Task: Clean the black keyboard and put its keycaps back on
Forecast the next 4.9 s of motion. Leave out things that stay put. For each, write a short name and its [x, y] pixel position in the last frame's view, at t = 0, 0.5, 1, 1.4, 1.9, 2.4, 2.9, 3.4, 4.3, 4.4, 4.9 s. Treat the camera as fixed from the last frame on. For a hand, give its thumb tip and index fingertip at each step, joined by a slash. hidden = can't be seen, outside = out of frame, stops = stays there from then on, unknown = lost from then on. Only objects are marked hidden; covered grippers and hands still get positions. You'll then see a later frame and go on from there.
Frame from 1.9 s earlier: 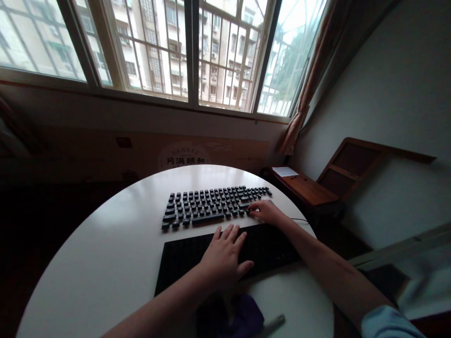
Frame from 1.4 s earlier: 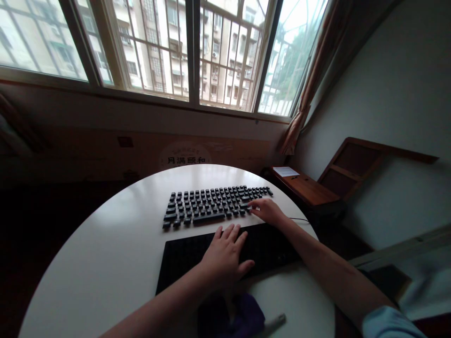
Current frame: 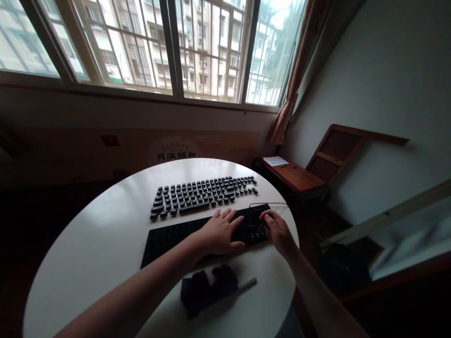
wire keycap puller: [266, 222] [261, 225] [258, 223] [259, 229] [263, 230] [265, 228] [269, 226] [255, 234] [247, 219] [247, 219] [252, 195]
black keycap: hidden hidden hidden hidden hidden hidden [254, 230] [242, 220] [238, 212] [238, 212] [241, 193]
left hand: [244, 247]/[243, 217] [249, 248]/[253, 221] [249, 249]/[253, 222] [249, 249]/[253, 222] [248, 248]/[252, 222] [248, 249]/[252, 222] [250, 245]/[252, 224] [243, 224]/[241, 227] [242, 218]/[242, 222] [242, 218]/[240, 223] [242, 221]/[239, 230]
right hand: [265, 215]/[261, 222] [260, 218]/[257, 226] [256, 219]/[254, 227] [255, 226]/[253, 234] [259, 229]/[256, 236] [261, 226]/[259, 233] [268, 219]/[266, 226] [251, 238]/[251, 244] [246, 218]/[238, 215] [245, 220]/[238, 216] [244, 196]/[243, 194]

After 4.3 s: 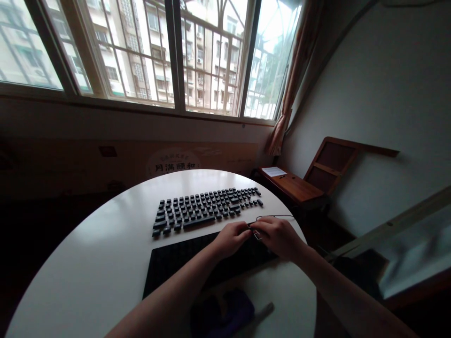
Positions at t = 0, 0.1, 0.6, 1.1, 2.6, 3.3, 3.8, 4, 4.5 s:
wire keycap puller: [259, 233] [258, 232] [259, 207] [254, 215] [284, 239] [277, 235] [286, 238] [289, 238] [269, 250]
black keycap: [249, 225] [248, 225] [248, 205] [244, 210] stops
black keycap: hidden hidden hidden hidden hidden hidden hidden [273, 244] [254, 234]
left hand: [253, 232]/[252, 236] [252, 232]/[251, 237] [253, 235]/[250, 245] [254, 236]/[249, 246] [256, 253]/[262, 238] [257, 254]/[263, 238] [257, 253]/[263, 239] [257, 252]/[263, 239] [255, 237]/[255, 238]
right hand: [257, 231]/[249, 228] [256, 233]/[248, 230] [251, 208]/[250, 205] [245, 212]/[242, 211] [280, 233]/[276, 243] [271, 234]/[271, 243] [283, 234]/[280, 242] [286, 233]/[284, 239] [268, 256]/[263, 258]

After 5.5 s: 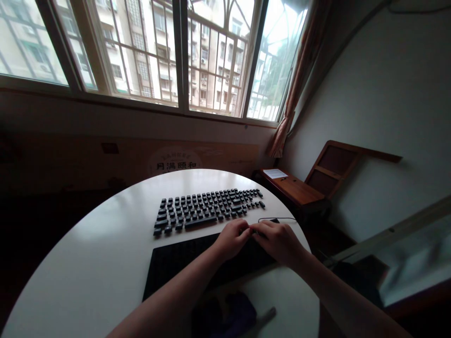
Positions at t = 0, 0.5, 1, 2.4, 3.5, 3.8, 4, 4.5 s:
wire keycap puller: [261, 235] [269, 207] [260, 215] [297, 238] [291, 239] [293, 237] [288, 244] [272, 249]
black keycap: [250, 227] [257, 205] [250, 210] hidden hidden hidden hidden hidden
black keycap: hidden hidden hidden hidden hidden [278, 242] [268, 238] [257, 238]
left hand: [252, 230]/[247, 237] [254, 232]/[250, 240] [255, 235]/[252, 241] [260, 240]/[255, 242] [259, 242]/[255, 243] [259, 240]/[255, 242] [259, 240]/[254, 243] [257, 238]/[258, 240]
right hand: [255, 234]/[249, 229] [259, 209]/[257, 206] [252, 212]/[249, 209] [291, 230]/[287, 239] [284, 236]/[284, 248] [290, 229]/[290, 239] [281, 240]/[280, 247] [268, 247]/[263, 254]

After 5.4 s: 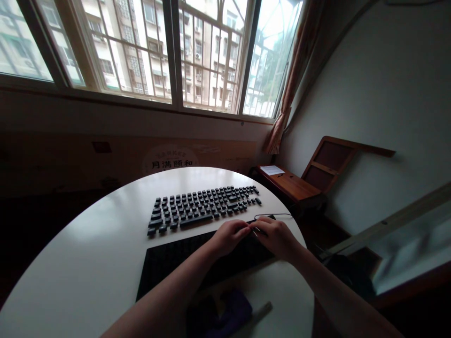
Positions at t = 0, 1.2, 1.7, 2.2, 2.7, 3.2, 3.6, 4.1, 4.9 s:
wire keycap puller: [259, 231] [260, 208] [304, 223] [293, 231] [287, 229] [296, 236] [295, 235] [300, 238] [274, 221]
black keycap: [250, 223] [250, 203] hidden hidden hidden hidden hidden hidden hidden
black keycap: hidden hidden hidden hidden hidden hidden hidden [279, 235] [253, 225]
left hand: [252, 229]/[252, 234] [249, 227]/[252, 240] [252, 227]/[252, 239] [252, 227]/[251, 238] [252, 228]/[252, 238] [255, 237]/[256, 240] [254, 253]/[258, 250] [258, 248]/[257, 247] [251, 234]/[248, 239]
right hand: [256, 232]/[249, 230] [252, 205]/[250, 204] [308, 210]/[291, 222] [287, 227]/[285, 235] [281, 228]/[283, 237] [290, 234]/[288, 244] [289, 231]/[288, 242] [292, 232]/[290, 240] [273, 231]/[267, 231]

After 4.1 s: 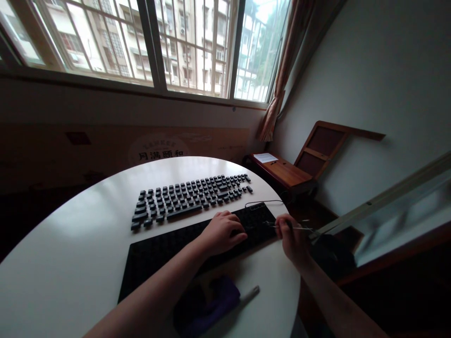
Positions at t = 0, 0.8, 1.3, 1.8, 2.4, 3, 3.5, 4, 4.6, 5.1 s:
wire keycap puller: [288, 225] [262, 211] [251, 218] [255, 195] [271, 184] [296, 217] [285, 212] [287, 221] [287, 221] [266, 226]
black keycap: [267, 223] [241, 215] [239, 213] [245, 194] hidden hidden hidden hidden hidden hidden
black keycap: hidden hidden hidden hidden hidden hidden hidden hidden [267, 221] [244, 212]
left hand: [247, 237]/[245, 236] [239, 224]/[236, 229] [240, 221]/[235, 228] [241, 221]/[232, 231] [242, 221]/[232, 232] [244, 237]/[249, 230] [240, 239]/[249, 231] [240, 238]/[249, 232] [246, 234]/[249, 224] [240, 222]/[240, 225]
right hand: [280, 220]/[278, 227] [260, 220]/[255, 221] [249, 214]/[244, 211] [248, 196]/[246, 193] [268, 176]/[259, 180] [287, 214]/[285, 219] [277, 209]/[278, 214] [280, 219]/[280, 225] [279, 219]/[276, 224] [263, 225]/[255, 228]

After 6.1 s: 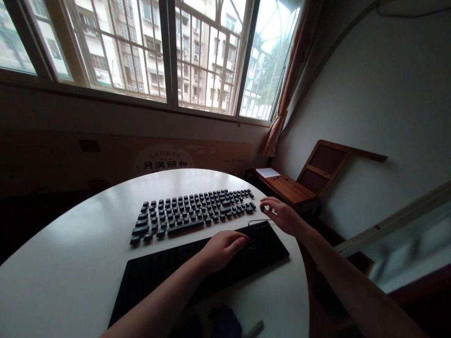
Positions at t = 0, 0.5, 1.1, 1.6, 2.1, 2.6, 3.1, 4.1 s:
wire keycap puller: [273, 212] [266, 213] [267, 207] [266, 212] [265, 212] [277, 209] [304, 246] hidden
black keycap: [262, 207] [253, 206] [255, 201] [255, 208] stops
left hand: [246, 239]/[249, 242] [246, 240]/[250, 243] [246, 240]/[250, 244] [247, 241]/[249, 247] [248, 241]/[248, 249] [247, 250]/[248, 253] [248, 262]/[254, 245] [158, 232]/[150, 251]
right hand: [264, 213]/[258, 210] [259, 212]/[254, 208] [259, 206]/[254, 203] [259, 212]/[254, 209] [257, 212]/[256, 210] [269, 207]/[266, 209] [302, 244]/[292, 249] [225, 321]/[214, 319]

